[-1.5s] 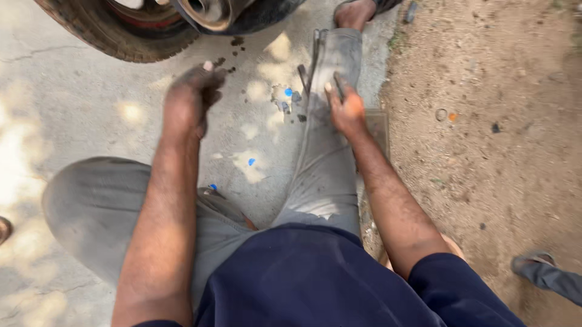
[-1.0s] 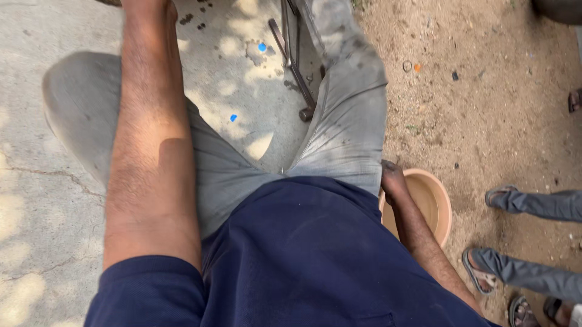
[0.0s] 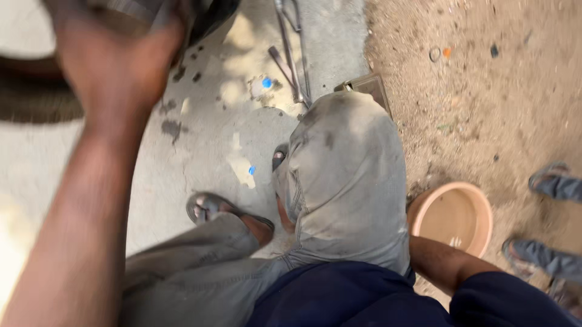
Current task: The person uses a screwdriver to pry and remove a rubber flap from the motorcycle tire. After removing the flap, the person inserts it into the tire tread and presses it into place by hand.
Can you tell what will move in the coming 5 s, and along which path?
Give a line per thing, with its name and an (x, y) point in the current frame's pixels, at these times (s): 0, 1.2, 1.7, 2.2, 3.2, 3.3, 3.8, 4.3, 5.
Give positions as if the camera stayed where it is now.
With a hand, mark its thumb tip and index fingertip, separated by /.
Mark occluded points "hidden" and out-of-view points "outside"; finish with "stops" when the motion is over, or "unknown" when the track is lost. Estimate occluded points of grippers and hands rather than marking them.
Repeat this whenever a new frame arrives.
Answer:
motorcycle rear wheel with dusty tire: (41, 86) hidden (68, 59) (39, 35) (18, 31) (23, 33) (34, 33) stops
right hand: (331, 201)/(328, 206) outside (224, 106)/(223, 108) (99, 65)/(95, 58) outside outside (50, 41)/(43, 60) outside/(1, 22) outside

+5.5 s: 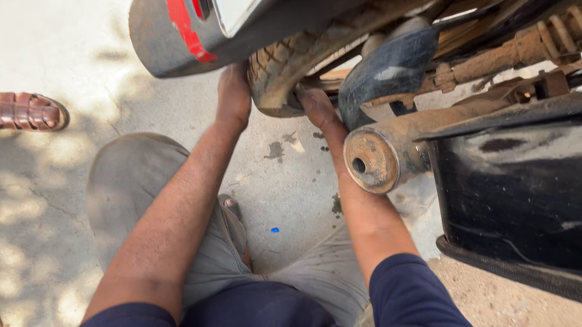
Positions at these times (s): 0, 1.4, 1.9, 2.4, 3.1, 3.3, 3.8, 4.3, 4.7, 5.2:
motorcycle rear wheel with dusty tire: (298, 62) (298, 59) (296, 62) (301, 63) (301, 70) (302, 66) (303, 74) (296, 94) (293, 89) (294, 100)
left hand: (239, 54)/(255, 56) (236, 49)/(257, 54) (237, 52)/(251, 50) (238, 56)/(258, 57) (236, 57)/(250, 55) (238, 59)/(259, 65) (244, 54)/(255, 55) (242, 53)/(248, 49) (248, 62)/(275, 64) (198, 62)/(202, 58)
right hand: (294, 81)/(291, 92) (354, 49)/(313, 28) (297, 77)/(293, 91) (328, 46)/(299, 36) (369, 53)/(338, 27) (314, 65)/(305, 59) (286, 119)/(308, 99) (311, 89)/(327, 57) (276, 118)/(298, 81) (275, 125)/(291, 111)

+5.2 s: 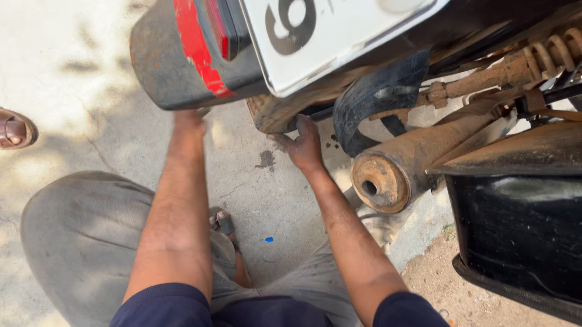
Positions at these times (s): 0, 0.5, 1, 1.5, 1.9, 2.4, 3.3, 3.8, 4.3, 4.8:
motorcycle rear wheel with dusty tire: (286, 109) (311, 99) (301, 90) (289, 89) (290, 82) (280, 65) (329, 174) stops
black rubber flap (inner tube): (380, 91) (380, 91) (380, 91) (380, 91) (380, 91) (367, 103) (464, 316) outside (248, 281) (195, 186)
left hand: (186, 71)/(190, 67) (204, 60)/(206, 40) (276, 104)/(233, 60) (265, 93)/(212, 24) (263, 93)/(228, 46) (257, 95)/(228, 64) (327, 231)/(326, 190) (312, 231)/(307, 226) (249, 265)/(252, 243) (198, 293)/(189, 281)
right hand: (269, 134)/(284, 120) (301, 103)/(314, 76) (329, 181)/(326, 178) (369, 182)/(367, 176) (429, 175)/(428, 168) (526, 157)/(508, 154) (482, 280)/(475, 264) (452, 299)/(442, 280) (283, 293)/(267, 304) (227, 257)/(232, 217)

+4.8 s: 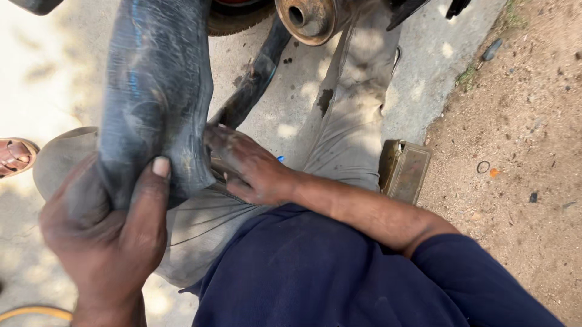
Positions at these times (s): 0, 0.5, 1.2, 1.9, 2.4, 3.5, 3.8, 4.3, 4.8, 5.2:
black rubber flap (inner tube): (155, 109) (110, 99) (99, 62) outside outside outside outside outside outside outside
left hand: (157, 163)/(145, 157) (125, 157)/(108, 131) (53, 163)/(30, 143) outside outside (253, 32)/(243, 5) (254, 21)/outside (266, 48)/(248, 26) (260, 49)/(249, 34) (273, 38)/(260, 28)
right hand: (232, 174)/(211, 131) (244, 140)/(226, 108) outside outside outside outside outside outside/(223, 5) (226, 7)/(225, 15) outside

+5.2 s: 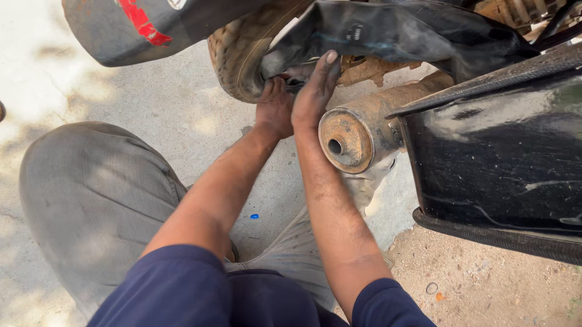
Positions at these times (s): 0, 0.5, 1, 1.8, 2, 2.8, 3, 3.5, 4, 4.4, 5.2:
motorcycle rear wheel with dusty tire: (250, 50) (250, 50) (250, 50) (250, 50) (250, 50) (258, 51) (260, 53) (259, 63) stops
black rubber flap (inner tube): (382, 32) (382, 42) (378, 35) (355, 35) (337, 48) (362, 55) (392, 54) (491, 35) (484, 33) (489, 35) (474, 41)
left hand: (294, 114)/(286, 99) (282, 123)/(280, 105) (263, 115)/(272, 86) (280, 112)/(279, 88) (281, 115)/(282, 90) (280, 93)/(273, 80) (277, 98)/(272, 85) (326, 87)/(328, 65) (295, 138)/(294, 129) (304, 125)/(306, 106) (275, 129)/(284, 106)
right hand: (333, 56)/(327, 45) (329, 51)/(312, 37) (337, 42)/(330, 28) (295, 22)/(269, 23) (271, 36)/(254, 31) (260, 98)/(267, 86) (264, 90)/(268, 77) (348, 79)/(345, 77) (366, 62)/(364, 58) (349, 95)/(346, 95) (318, 98)/(316, 94)

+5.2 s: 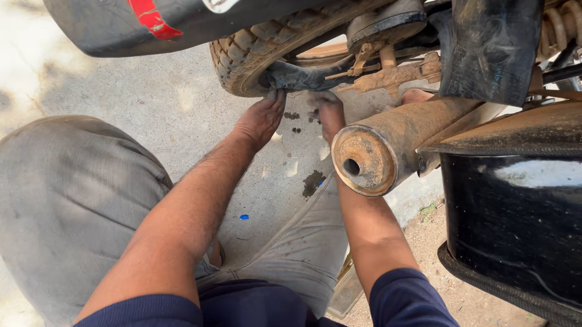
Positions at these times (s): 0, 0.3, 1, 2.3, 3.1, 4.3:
left hand: (271, 123)/(281, 99) (273, 126)/(277, 100) (302, 105)/(301, 84) (305, 135)/(315, 102) (300, 135)/(301, 107) (299, 125)/(317, 81)
right hand: (318, 93)/(316, 89) (294, 95)/(308, 70) (301, 99)/(304, 77) (290, 81)/(286, 74) (340, 95)/(356, 81) (375, 74)/(376, 61)

